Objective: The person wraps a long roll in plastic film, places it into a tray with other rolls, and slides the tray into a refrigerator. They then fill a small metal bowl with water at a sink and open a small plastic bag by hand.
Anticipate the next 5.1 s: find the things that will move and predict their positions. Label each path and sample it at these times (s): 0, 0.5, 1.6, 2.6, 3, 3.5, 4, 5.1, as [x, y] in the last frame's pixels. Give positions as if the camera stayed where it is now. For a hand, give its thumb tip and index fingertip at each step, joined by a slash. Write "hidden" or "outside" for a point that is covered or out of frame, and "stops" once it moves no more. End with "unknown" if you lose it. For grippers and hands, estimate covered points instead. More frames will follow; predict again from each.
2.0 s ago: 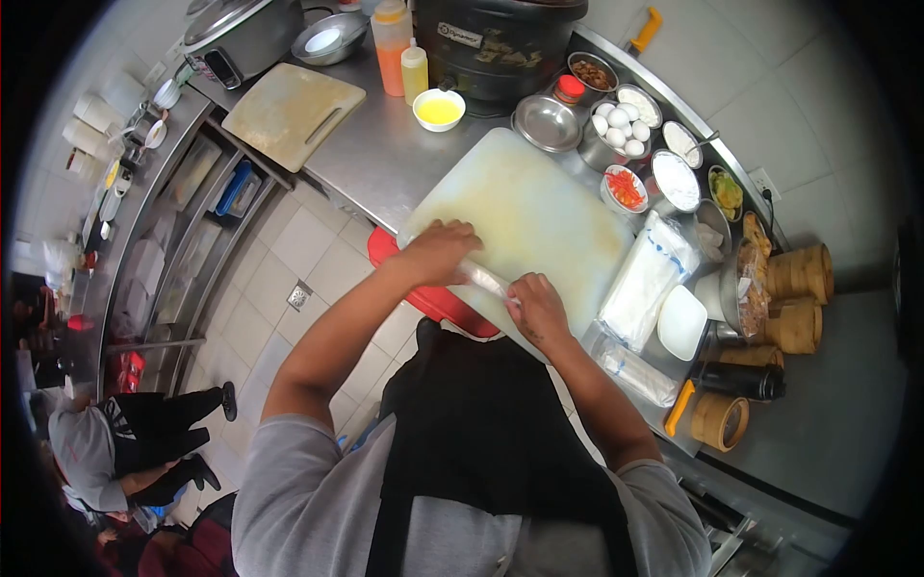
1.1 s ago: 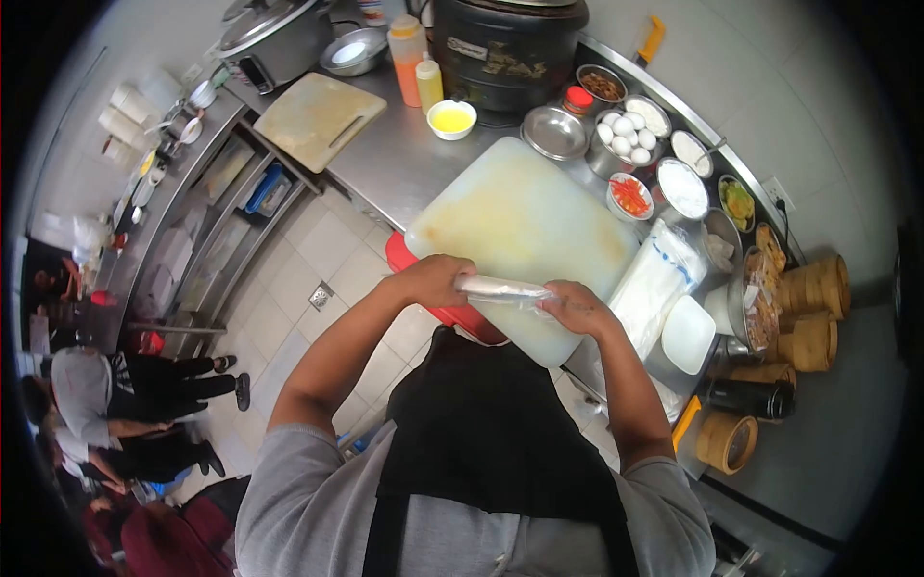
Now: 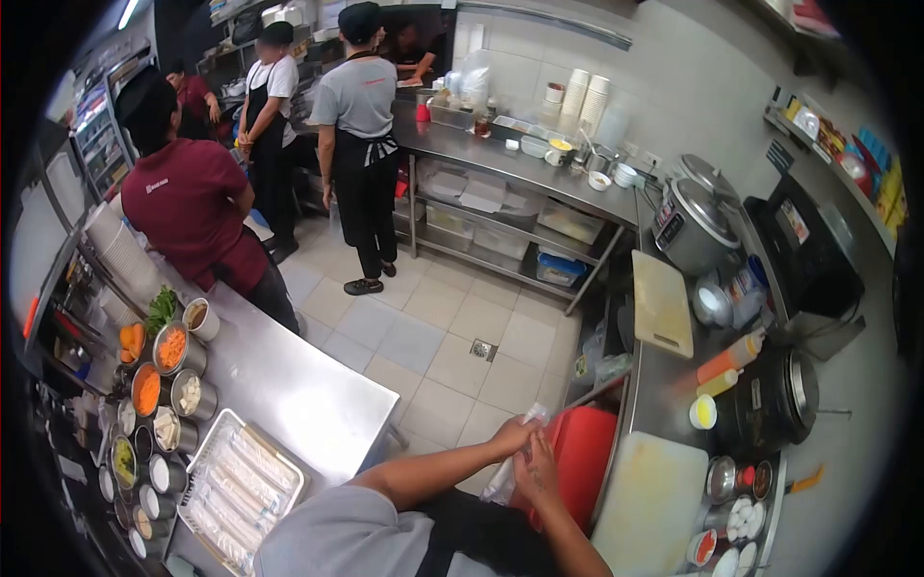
long roll wrapped in plastic film: [515, 459] [495, 435] [399, 520] [246, 495] [259, 504] [253, 517] [246, 496] [251, 466]
left hand: [541, 413]/[536, 429] [515, 404]/[518, 392] [385, 488]/[383, 472] [225, 475]/[224, 466] [212, 473]/[210, 466] [210, 474]/[210, 463] [223, 472]/[220, 464] [232, 430]/[212, 419]
right hand: [523, 447]/[537, 423] [508, 374]/[513, 371] [376, 505]/[383, 469] [237, 502]/[232, 471] [241, 492]/[236, 478] [230, 496]/[231, 512] [243, 513]/[237, 478] [266, 475]/[254, 464]

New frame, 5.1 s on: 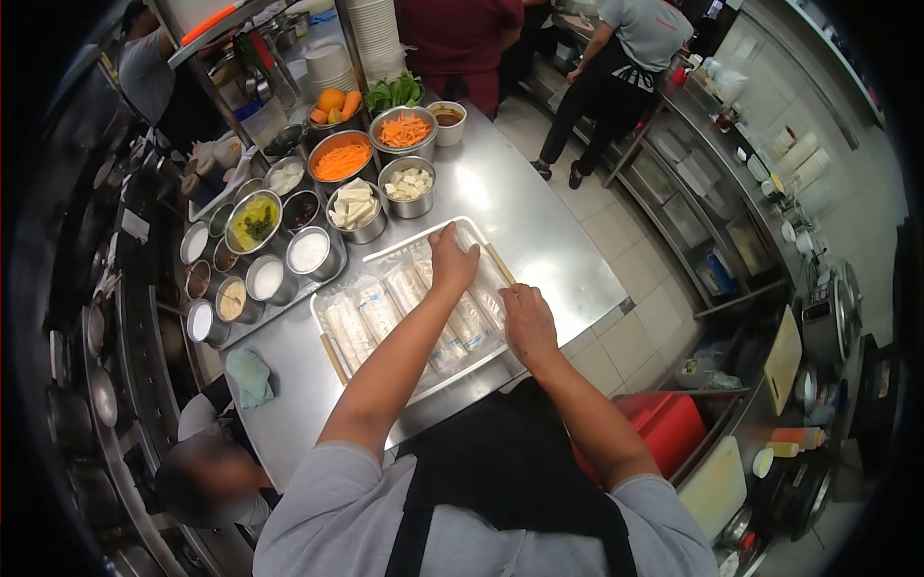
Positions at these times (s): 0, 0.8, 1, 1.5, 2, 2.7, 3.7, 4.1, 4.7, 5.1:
long roll wrapped in plastic film: hidden hidden hidden outside outside [595, 370] [489, 274] [493, 267] hidden hidden
left hand: [476, 242]/[451, 220] [479, 267]/[471, 237] [492, 262]/[482, 232] [505, 260]/[481, 227] [495, 260]/[474, 229] [439, 218]/[447, 223] [447, 251]/[430, 225] [452, 253]/[436, 232] [505, 232]/[499, 218] [573, 251]/[568, 236]
right hand: [511, 305]/[505, 288] [569, 374]/[585, 352] [612, 407]/[631, 391] [624, 576]/outside outside [585, 388]/[592, 358] [509, 307]/[516, 283] [504, 309]/[507, 297] [677, 522]/[680, 530] [635, 576]/outside

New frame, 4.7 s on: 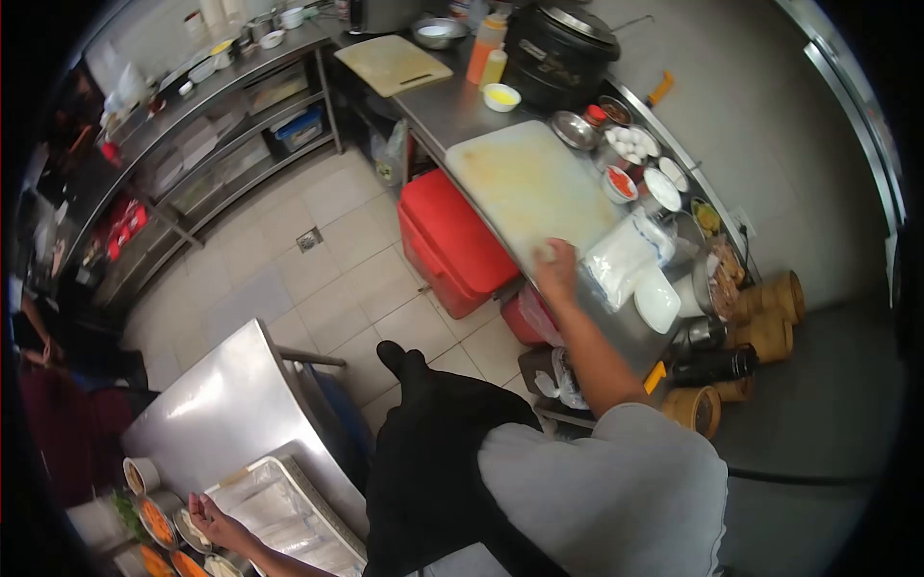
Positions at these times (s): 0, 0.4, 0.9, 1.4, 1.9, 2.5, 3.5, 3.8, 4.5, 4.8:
pack of clear plastic bags with blue print: [627, 257] [627, 257] [631, 246] [625, 227] [447, 148] [260, 229] [215, 128] [195, 112] [149, 108] [150, 119]
left hand: [200, 494]/[192, 491] [195, 447]/[187, 439] [214, 450]/[208, 443] [217, 452]/[212, 445] [314, 356]/[289, 324] [262, 242]/[256, 242] [213, 143]/[220, 150] [190, 148]/[190, 150] [220, 256]/[224, 258] [293, 229]/[303, 236]
right hand: [535, 247]/[549, 239] [606, 274]/[619, 288] [612, 241]/[608, 251] [610, 219]/[611, 221] [458, 244]/[460, 212] [323, 240]/[309, 212] [228, 112]/[233, 107] [211, 98]/[219, 101] [166, 91]/[167, 95] [182, 154]/[183, 154]

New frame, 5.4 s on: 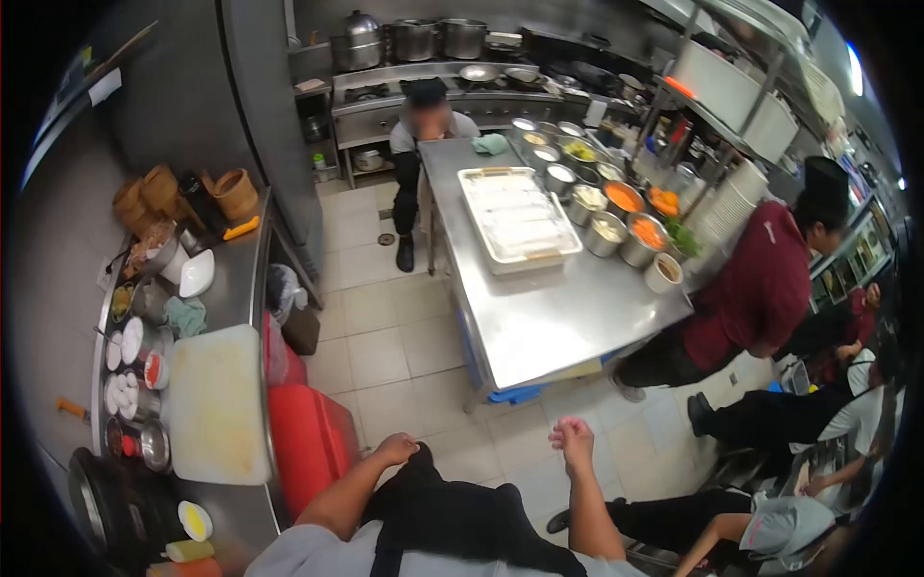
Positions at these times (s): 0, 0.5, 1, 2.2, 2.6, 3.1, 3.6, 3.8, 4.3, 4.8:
white plastic basket tray of rolls: [518, 215] [518, 215] [513, 220] [530, 250] [477, 216] [393, 154] [361, 122] [362, 114] [374, 95] [363, 90]
left hand: [418, 444]/[412, 443] [405, 357]/[403, 355] [436, 248]/[436, 248] [505, 202]/[505, 203] [444, 182]/[439, 188] [351, 143]/[346, 152] [324, 119]/[322, 124] [326, 112]/[322, 119] [344, 90]/[341, 95] [334, 88]/[331, 92]
right hand: [562, 416]/[561, 418] [537, 255]/[536, 260] [537, 250]/[547, 257] [562, 285]/[560, 282] [535, 219]/[533, 233] [444, 129]/[442, 137] [400, 102]/[399, 106] [397, 94]/[396, 97] [402, 81]/[402, 82] [387, 78]/[387, 78]

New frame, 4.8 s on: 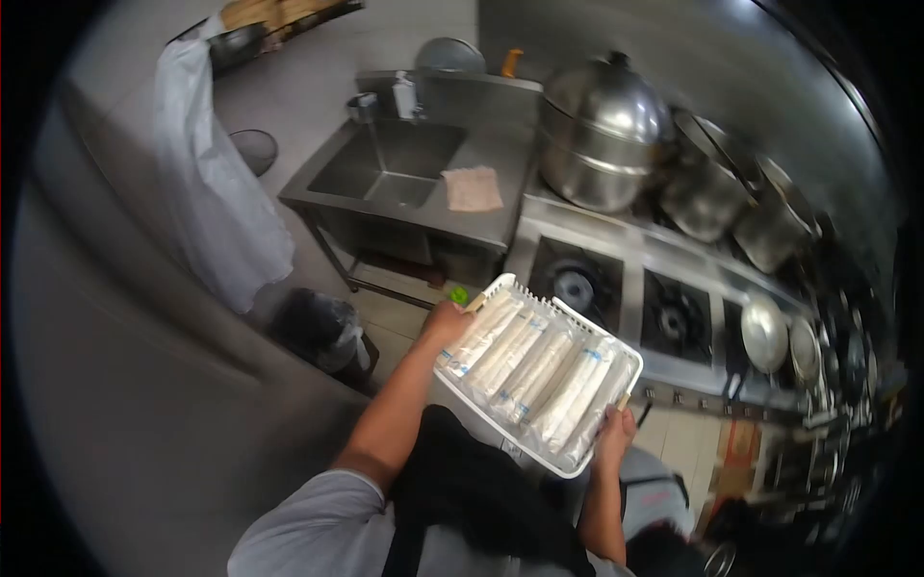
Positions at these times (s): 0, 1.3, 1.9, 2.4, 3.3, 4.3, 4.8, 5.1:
white plastic basket tray of rolls: [539, 374] [455, 200] [458, 207] [421, 179] [421, 179] [441, 174] [414, 157] [354, 157]
grey refrigerator door: [87, 317] [75, 321] [82, 357] hidden hidden hidden hidden hidden
left hand: [472, 311]/[462, 317] [324, 349]/[310, 354] [324, 362]/[317, 369] [327, 342]/[304, 363] [343, 446]/[339, 460] [415, 206]/[417, 215] [382, 201]/[386, 205] [316, 225]/[314, 222]
right hand: [610, 402]/[607, 405] [509, 195]/[506, 205] [510, 206]/[520, 211] [342, 213]/[346, 205] [424, 172]/[430, 160] [497, 194]/[501, 200] [505, 179]/[513, 175] [491, 135]/[486, 132]

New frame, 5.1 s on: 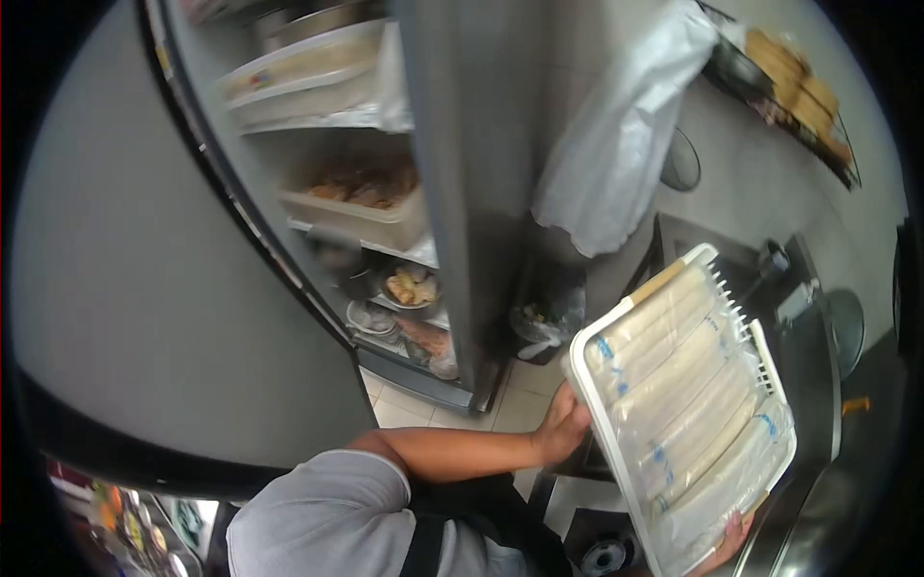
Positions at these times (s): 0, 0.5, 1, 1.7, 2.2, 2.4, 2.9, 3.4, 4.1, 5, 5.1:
white plastic basket tray of rolls: [681, 411] [559, 571] outside [205, 289] [271, 186] [302, 175] [319, 188] [275, 191] [159, 376] hidden hidden
grey refrigerator door: [159, 288] [159, 288] [159, 288] [159, 288] [159, 288] [159, 288] [159, 288] [159, 288] [96, 509] [377, 346] [422, 297]
left hand: [581, 406]/[604, 361] [421, 562]/[421, 449] [219, 510]/[221, 423] [185, 313]/[189, 288] [219, 187]/[253, 188] [239, 166]/[271, 191] [272, 173]/[271, 191] [283, 180]/[278, 201] unknown
right hand: [734, 521]/[746, 501] [772, 534]/[773, 483] [643, 540]/[609, 473] [399, 258]/[393, 253] [407, 139]/[413, 125] [425, 134]/[439, 119] [453, 132]/[463, 125] [407, 145]/[439, 130] [376, 452]/[373, 439] [464, 435]/[469, 429] [461, 437]/[470, 433]

